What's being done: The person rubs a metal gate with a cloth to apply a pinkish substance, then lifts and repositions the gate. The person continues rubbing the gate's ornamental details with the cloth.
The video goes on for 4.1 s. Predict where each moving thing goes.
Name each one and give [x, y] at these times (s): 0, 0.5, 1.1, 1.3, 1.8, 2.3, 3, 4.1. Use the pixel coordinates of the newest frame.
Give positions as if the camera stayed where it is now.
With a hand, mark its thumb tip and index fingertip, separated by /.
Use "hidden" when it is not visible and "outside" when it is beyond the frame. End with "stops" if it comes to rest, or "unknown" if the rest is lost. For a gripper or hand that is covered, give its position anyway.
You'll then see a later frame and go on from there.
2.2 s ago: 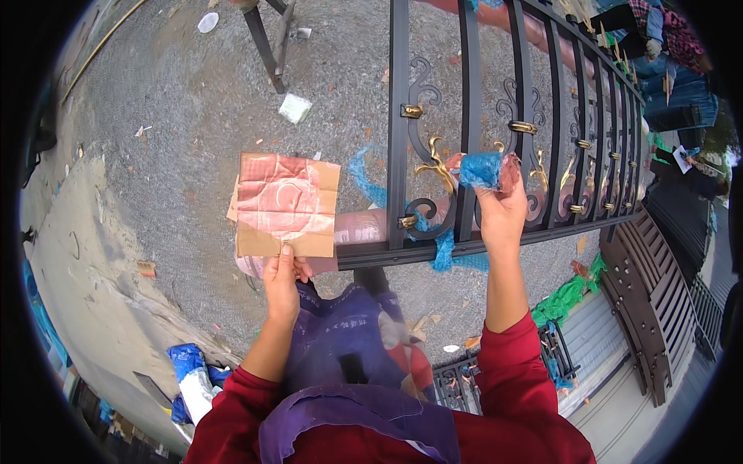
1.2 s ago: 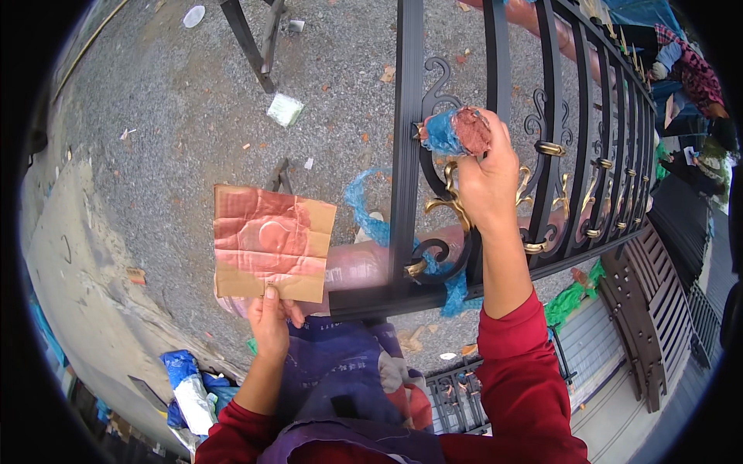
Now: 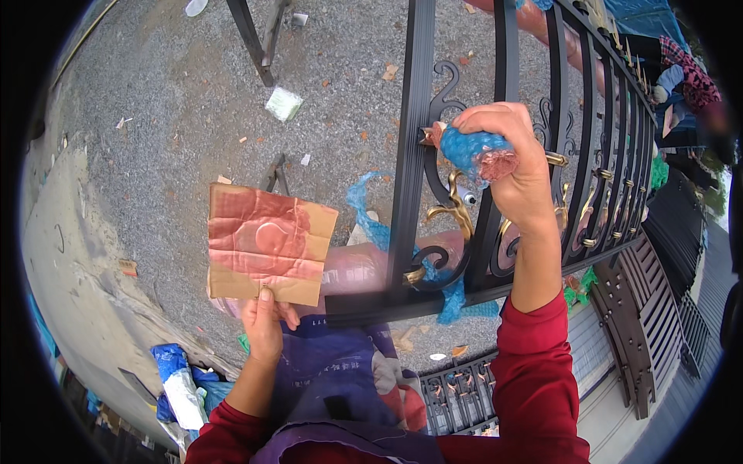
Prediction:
cardboard piece smeared with pink paint: [271, 245] [271, 244] [259, 241] [255, 242] [256, 239] [260, 240] [279, 242] [290, 250]
pink cloth rolled in blue bubble wrap: [472, 151] [478, 147] [465, 141] [482, 136] [513, 96] [473, 136] [537, 209] [441, 252]
left hand: [262, 290]/[283, 305] [261, 290]/[282, 304] [253, 287]/[276, 298] [253, 287]/[272, 292] [256, 288]/[273, 290] [260, 288]/[276, 288] [277, 300]/[299, 309] [302, 313]/[332, 325]
right hand: [480, 155]/[468, 128] [475, 157]/[476, 130] [481, 145]/[466, 122] [486, 152]/[479, 122] [509, 104]/[508, 87] [482, 159]/[486, 122] [537, 225]/[537, 201] [433, 272]/[422, 242]

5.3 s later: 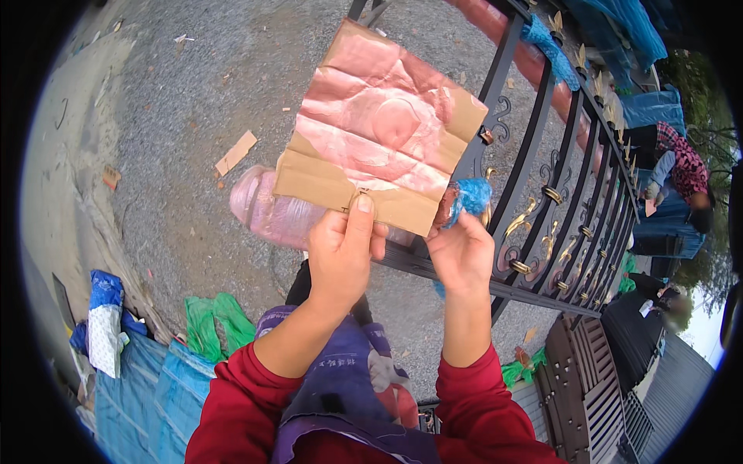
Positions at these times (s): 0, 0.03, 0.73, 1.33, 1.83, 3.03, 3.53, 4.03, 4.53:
cardboard piece smeared with pink paint: [378, 130] [385, 130] [353, 130] [351, 143] [360, 146] [402, 172] [380, 196] [284, 195] [279, 195]
pink cloth rolled in blue bubble wrap: [467, 200] [466, 199] [453, 205] [455, 201] [453, 201] [453, 218] [451, 258] [476, 206] [480, 208]
left hand: [361, 198]/[378, 226] [369, 201]/[384, 229] [341, 186]/[355, 213] [337, 203]/[355, 229] [348, 204]/[361, 228] [385, 234]/[386, 255] [367, 253]/[379, 275] [292, 239]/[309, 236] [283, 250]/[306, 248]
right hand: [462, 214]/[456, 190] [461, 214]/[454, 191] [458, 219]/[446, 199] [460, 213]/[451, 190] [456, 212]/[452, 193] [442, 235]/[454, 199] [451, 260]/[455, 235] [482, 207]/[476, 190] [479, 212]/[478, 191]

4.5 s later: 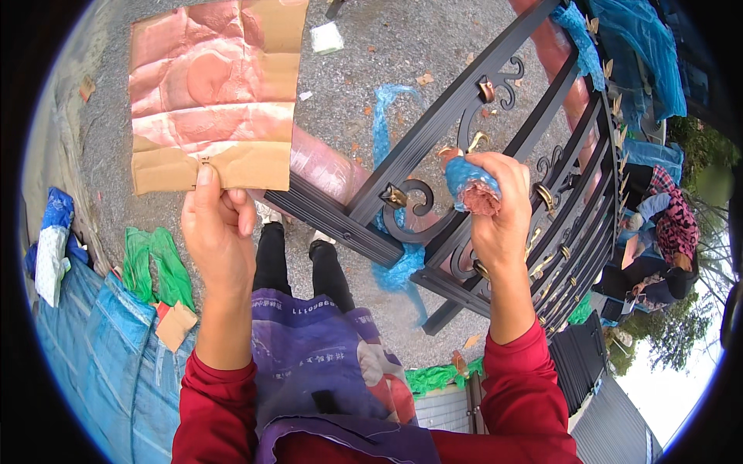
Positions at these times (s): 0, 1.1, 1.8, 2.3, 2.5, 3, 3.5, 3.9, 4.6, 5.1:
cardboard piece smeared with pink paint: [215, 95] [280, 127] [425, 157] [416, 158] [321, 129] [297, 137] [302, 130] [308, 124] [316, 129] [310, 136]
pink cloth rolled in blue bubble wrap: [471, 184] [477, 204] [520, 205] [490, 216] [548, 193] [504, 176] [504, 157] [494, 158] [522, 125] [492, 156]
left hand: [200, 170]/[230, 175] [250, 202]/[284, 225] [408, 235]/[406, 267] [402, 237]/[400, 267] [315, 216]/[338, 247] [287, 223]/[317, 248] [289, 213]/[319, 238] [296, 203]/[323, 233] [302, 208]/[331, 239] [304, 211]/[324, 237]
right hand: [468, 189]/[476, 161] [488, 202]/[474, 181] [494, 224]/[515, 187] [494, 225]/[495, 191] [537, 203]/[547, 175] [501, 179]/[500, 156] [502, 161]/[504, 139] [500, 165]/[497, 138] [524, 141]/[520, 114] [506, 166]/[497, 137]

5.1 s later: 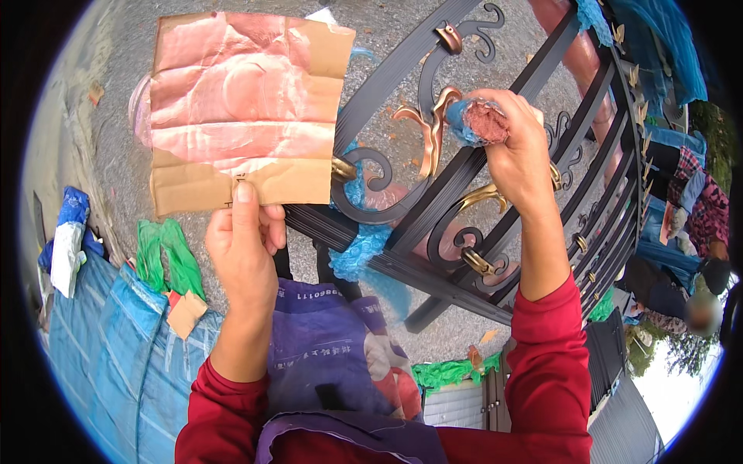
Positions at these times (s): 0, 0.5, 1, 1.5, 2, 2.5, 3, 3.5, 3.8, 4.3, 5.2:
cardboard piece smeared with pink paint: [247, 110] [243, 112] [244, 113] [221, 113] [227, 141] [232, 195] [228, 212] [233, 203] [231, 197] [241, 189] [239, 180]
pink cloth rolled in blue bubble wrap: [476, 121] [468, 121] [485, 111] [511, 112] [464, 160] [472, 134] [471, 129] [462, 152] [466, 132] [475, 116] [506, 69]
left hand: [242, 187]/[270, 215] [240, 187]/[269, 212] [229, 189]/[269, 217] [202, 192]/[239, 219] [226, 219]/[255, 237] [249, 263]/[293, 270] [245, 276]/[290, 282] [249, 269]/[291, 274] [244, 265]/[289, 272] [255, 261]/[300, 270] [254, 255]/[296, 261]
right hand: [496, 133]/[479, 97] [488, 130]/[467, 100] [489, 127]/[484, 92] [512, 133]/[510, 100] [474, 158]/[455, 138] [492, 136]/[462, 112] [503, 134]/[463, 105] [476, 150]/[449, 131] [476, 131]/[457, 113] [492, 120]/[470, 93] [506, 88]/[500, 52]

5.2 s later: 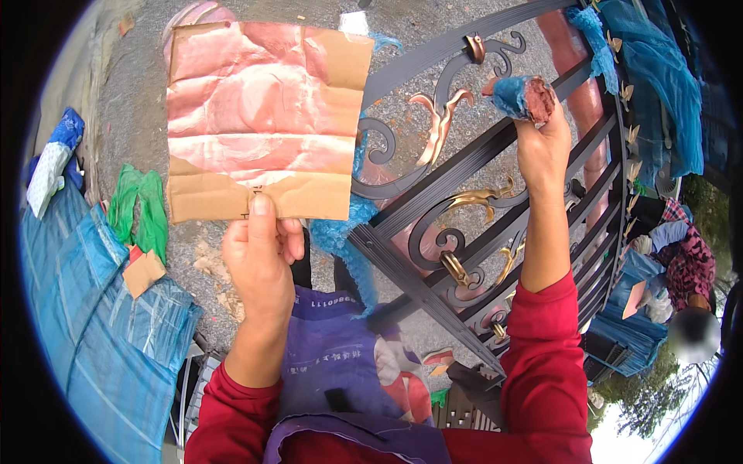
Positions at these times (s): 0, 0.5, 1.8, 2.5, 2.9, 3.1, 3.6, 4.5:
cardboard piece smeared with pink paint: [265, 121] [245, 130] [211, 141] [190, 155] [195, 151] stops
pink cloth rolled in blue bubble wrap: [519, 99] [472, 93] [448, 157] [382, 159] [375, 143] [401, 151] [384, 143] [363, 177]
left hand: [254, 196]/[291, 218] [237, 201]/[275, 226] [218, 222]/[252, 243] [197, 219]/[231, 237] [200, 219]/[234, 237] [202, 215]/[233, 234] stops
right hand: [516, 115]/[517, 83] [487, 108]/[475, 69] [445, 176]/[431, 138] [372, 167]/[371, 127] [379, 151]/[371, 118] [393, 160]/[386, 125] [386, 149]/[368, 117] [367, 176]/[351, 150]

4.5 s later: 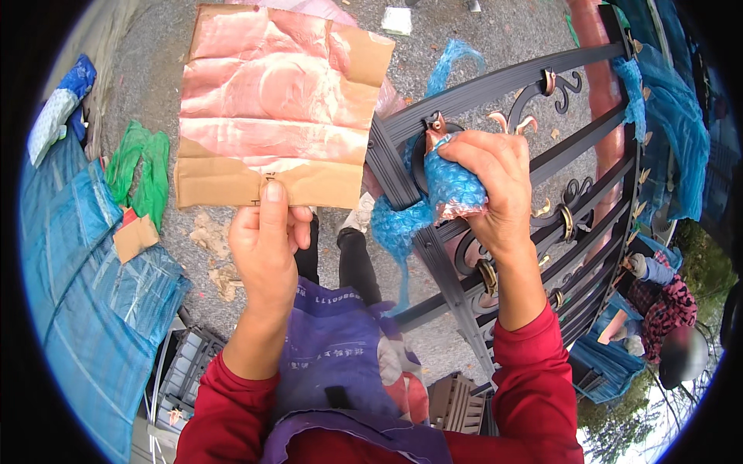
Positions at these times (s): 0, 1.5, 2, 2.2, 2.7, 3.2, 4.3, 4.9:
cardboard piece smeared with pink paint: [280, 108] [282, 106] [273, 109] [275, 113] [260, 132] [274, 138] [291, 120] [326, 142]
pink cloth rolled in blue bubble wrap: [454, 181] [457, 169] [512, 172] [548, 174] [562, 159] [539, 158] [593, 157] [529, 149]
left hand: [271, 184]/[303, 212] [270, 182]/[303, 210] [261, 184]/[297, 210] [264, 189]/[297, 213] [255, 210]/[287, 231] [267, 212]/[292, 227] [276, 191]/[304, 213] [316, 225]/[341, 233]
right hand: [452, 180]/[452, 154] [454, 174]/[456, 140] [501, 176]/[510, 144] [537, 179]/[549, 151] [549, 177]/[559, 144] [548, 172]/[535, 136] [578, 174]/[585, 146] [544, 158]/[536, 131]

